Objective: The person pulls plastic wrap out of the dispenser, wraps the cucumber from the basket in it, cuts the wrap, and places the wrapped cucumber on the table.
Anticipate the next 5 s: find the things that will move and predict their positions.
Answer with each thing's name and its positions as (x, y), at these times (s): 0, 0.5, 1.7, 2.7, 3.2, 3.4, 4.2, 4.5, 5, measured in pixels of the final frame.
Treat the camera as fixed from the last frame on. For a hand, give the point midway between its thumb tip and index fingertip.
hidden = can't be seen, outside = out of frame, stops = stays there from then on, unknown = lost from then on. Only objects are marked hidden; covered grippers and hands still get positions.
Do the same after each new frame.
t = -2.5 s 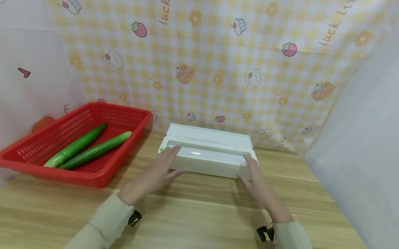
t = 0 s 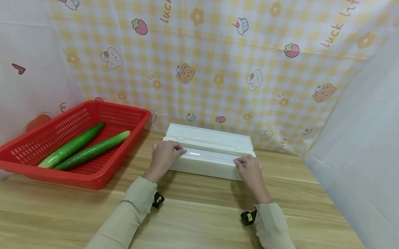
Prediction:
clear plastic wrap sheet: (210, 156) (210, 155) (210, 152) (214, 150) (216, 148) (216, 147) (217, 144) (217, 143) (217, 140)
left hand: (182, 151) (181, 151) (178, 144) (177, 139) (176, 137) (176, 135) (175, 127) (175, 125) (173, 121)
right hand: (233, 162) (235, 161) (239, 157) (250, 154) (253, 154) (254, 153) (262, 144) (264, 142) (268, 139)

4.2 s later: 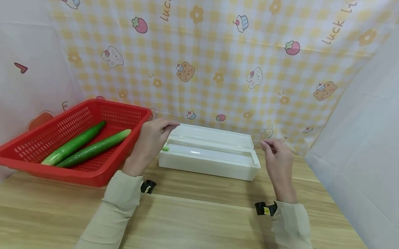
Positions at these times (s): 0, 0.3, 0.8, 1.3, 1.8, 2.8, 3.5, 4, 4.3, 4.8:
clear plastic wrap sheet: (216, 142) (216, 141) (216, 138) (217, 136) (217, 135) (219, 138) (220, 169) (212, 190) (210, 197) (206, 201)
left hand: (175, 126) (174, 123) (173, 119) (172, 116) (169, 114) (164, 117) (165, 162) (170, 214) (165, 222) (155, 231)
right hand: (261, 142) (264, 140) (268, 137) (271, 134) (277, 133) (288, 138) (283, 186) (253, 226) (252, 231) (246, 240)

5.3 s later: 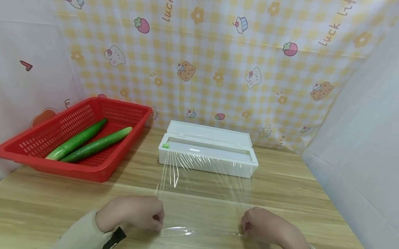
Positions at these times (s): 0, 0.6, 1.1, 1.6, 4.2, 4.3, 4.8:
green cucumber: (97, 146) (97, 146) (97, 146) (97, 146) (108, 140) (108, 138) (90, 128)
left hand: (153, 234) (156, 216) (146, 173) (109, 149) (91, 148) (91, 142) (66, 118)
right hand: (244, 238) (231, 221) (181, 206) (105, 186) (97, 183) unknown

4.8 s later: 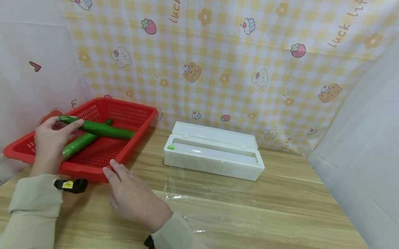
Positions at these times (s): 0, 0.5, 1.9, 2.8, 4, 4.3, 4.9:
green cucumber: (98, 129) (90, 126) (193, 144) (216, 200) (212, 212) stops
left hand: (74, 118) (63, 109) (152, 130) (182, 195) (179, 207) (180, 210) (182, 207)
right hand: (103, 184) (103, 184) (230, 151) (240, 204) (241, 216) (242, 215) (233, 225)

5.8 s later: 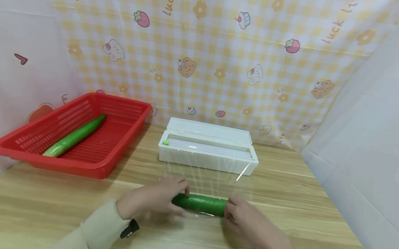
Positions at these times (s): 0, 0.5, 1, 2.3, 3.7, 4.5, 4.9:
clear plastic wrap sheet: (206, 188) (206, 185) (207, 183) (207, 183) (207, 183) (207, 182) (206, 180)
green cucumber: (207, 205) (207, 203) (207, 201) (204, 201) (204, 201) (204, 198) (204, 194)
left hand: (185, 209) (184, 202) (180, 190) (174, 186) (178, 181) (176, 199) (177, 193)
right hand: (225, 221) (225, 210) (235, 211) (242, 200) (228, 214) (227, 209) (225, 199)

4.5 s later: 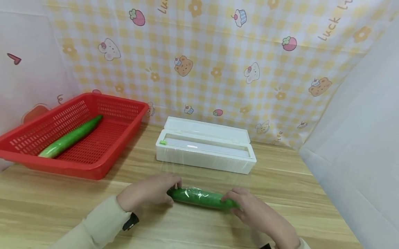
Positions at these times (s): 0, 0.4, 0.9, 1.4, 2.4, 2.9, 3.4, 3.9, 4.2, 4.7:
clear plastic wrap sheet: (204, 181) (204, 179) (203, 178) (204, 176) (204, 175) (205, 171) (206, 168) stops
green cucumber: (201, 198) (201, 194) (201, 189) (203, 186) (204, 183) (205, 179) (206, 174) stops
left hand: (173, 199) (174, 193) (173, 187) (183, 186) (181, 182) (181, 177) (181, 172) (181, 170) (179, 168) (169, 150)
right hand: (224, 208) (223, 198) (221, 195) (221, 190) (223, 189) (226, 182) (229, 178) (231, 177) (233, 179) (231, 173)

